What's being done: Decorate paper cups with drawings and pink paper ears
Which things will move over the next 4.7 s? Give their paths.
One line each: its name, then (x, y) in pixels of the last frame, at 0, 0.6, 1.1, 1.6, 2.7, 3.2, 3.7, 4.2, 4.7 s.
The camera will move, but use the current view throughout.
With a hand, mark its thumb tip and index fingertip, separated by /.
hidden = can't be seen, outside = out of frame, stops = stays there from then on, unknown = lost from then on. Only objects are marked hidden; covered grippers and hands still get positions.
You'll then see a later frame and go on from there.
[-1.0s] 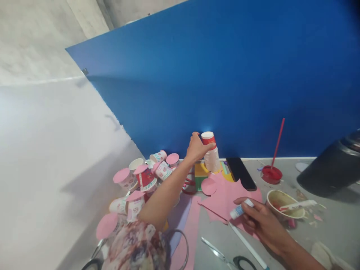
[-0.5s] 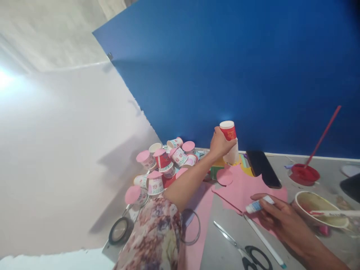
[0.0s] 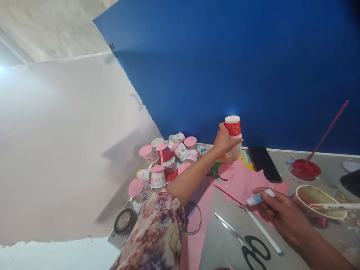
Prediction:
red paper cup with gold print: (233, 127) (233, 126) (232, 125) (233, 120) (215, 181) (216, 206) (209, 199) (231, 197) (235, 210)
small white glue stick: hidden (261, 121) hidden hidden (269, 197) (277, 178) (283, 166) (287, 157) (287, 157)
left hand: (244, 140)/(229, 124) (243, 138)/(226, 126) (242, 138)/(224, 126) (241, 138)/(228, 128) (213, 189)/(213, 183) (210, 211)/(211, 209) (200, 195)/(201, 201) (223, 195)/(228, 195) (248, 230)/(232, 197)

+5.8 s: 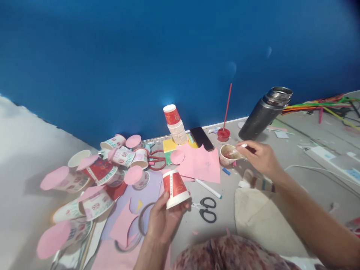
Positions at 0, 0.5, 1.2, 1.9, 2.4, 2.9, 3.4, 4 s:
red paper cup with gold print: (175, 189) (177, 188) (177, 189) (178, 178) (182, 183) stops
white marker with red smears: (237, 149) (236, 149) (236, 148) (249, 146) (220, 177) (222, 180) (221, 177) (223, 177)
left hand: (171, 189)/(179, 181) (173, 188)/(179, 186) (172, 188)/(179, 178) (172, 173)/(182, 172) (175, 177)/(187, 176) (175, 177)/(186, 176) (176, 177)/(189, 176) (171, 174)/(189, 176)
right hand: (234, 149)/(233, 152) (233, 147)/(237, 154) (243, 140)/(244, 146) (249, 140)/(255, 147) (217, 179)/(215, 177) (215, 183)/(214, 181) (214, 180)/(213, 178) (217, 181)/(216, 177)

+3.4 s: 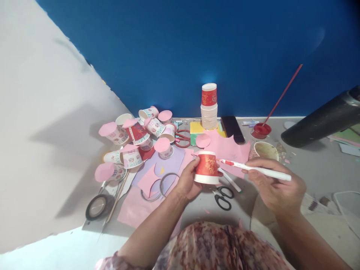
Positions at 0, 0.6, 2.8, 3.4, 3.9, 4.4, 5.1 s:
white marker with red smears: (255, 170) (257, 170) (239, 182) (239, 183) (240, 180) (243, 177) (296, 149)
right hand: (246, 170)/(246, 168) (248, 172)/(248, 167) (230, 181)/(229, 183) (230, 184)/(228, 184) (231, 180)/(229, 181) (234, 177)/(232, 177) (287, 146)/(286, 149)

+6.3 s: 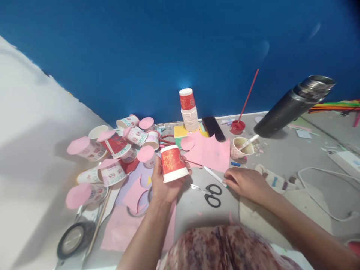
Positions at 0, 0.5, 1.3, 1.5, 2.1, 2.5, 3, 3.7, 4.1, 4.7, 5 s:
red paper cup with gold print: (173, 164) (172, 164) (187, 166) (187, 166) (156, 177) (161, 183) (183, 170) (187, 171) (188, 173) stops
white marker with blue end: hidden hidden hidden hidden (208, 148) (210, 141) (213, 130) (224, 175) (213, 178) stops
pink paper sheet with scalloped cuts: (209, 151) (209, 151) (209, 151) (210, 151) (194, 150) stops
left hand: (159, 153)/(177, 152) (160, 152)/(178, 153) (180, 154)/(194, 157) (179, 154)/(195, 156) (139, 164)/(155, 152) (147, 172)/(163, 163) (174, 161)/(184, 164) (178, 160)/(184, 159) (182, 161)/(186, 159) (186, 162)/(187, 160) (187, 163)/(187, 160)
right hand: (226, 179)/(228, 182) (220, 179)/(223, 181) (226, 169)/(226, 168) (226, 167)/(225, 166) (217, 158)/(213, 158) (201, 144)/(204, 143) (216, 140)/(213, 128) (218, 176)/(216, 177) (207, 177)/(203, 180) (208, 178)/(204, 183) (207, 179)/(203, 183)

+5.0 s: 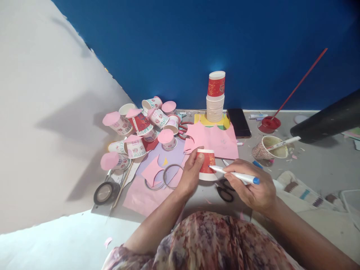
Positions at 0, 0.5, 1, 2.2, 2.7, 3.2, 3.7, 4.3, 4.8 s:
white marker with blue end: (235, 174) (236, 175) (237, 181) (247, 179) (248, 183) (249, 178) (248, 184) (248, 181) (250, 180)
left hand: (206, 152)/(205, 149) (208, 153)/(206, 150) (206, 154)/(207, 150) (203, 155)/(212, 162) (202, 155)/(214, 163) (202, 156)/(214, 162) (202, 156)/(214, 163) (203, 156)/(214, 161) (203, 158)/(211, 154)
right hand: (227, 172)/(223, 175) (229, 172)/(224, 176) (229, 178)/(223, 182) (239, 173)/(236, 180) (239, 176)/(236, 183) (242, 174)/(237, 180) (240, 179)/(235, 186) (240, 177)/(235, 185) (239, 177)/(233, 180)

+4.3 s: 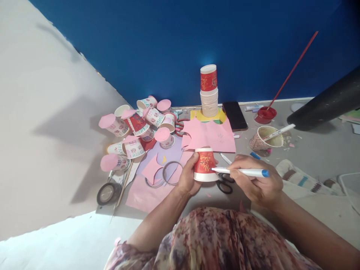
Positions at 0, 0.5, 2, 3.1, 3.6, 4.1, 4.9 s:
white marker with blue end: (240, 171) (243, 170) (238, 174) (241, 172) (244, 168) (241, 169) (234, 175)
left hand: (198, 151)/(210, 155) (198, 153)/(207, 149) (201, 155)/(203, 149) (202, 155)/(206, 149) (200, 153)/(210, 156) (199, 152)/(207, 152) (204, 156)/(206, 151)
right hand: (234, 168)/(228, 175) (233, 168)/(227, 172) (229, 169)/(224, 174) (233, 165)/(228, 173) (237, 162)/(233, 169) (234, 165)/(231, 173) (226, 171)/(222, 176)

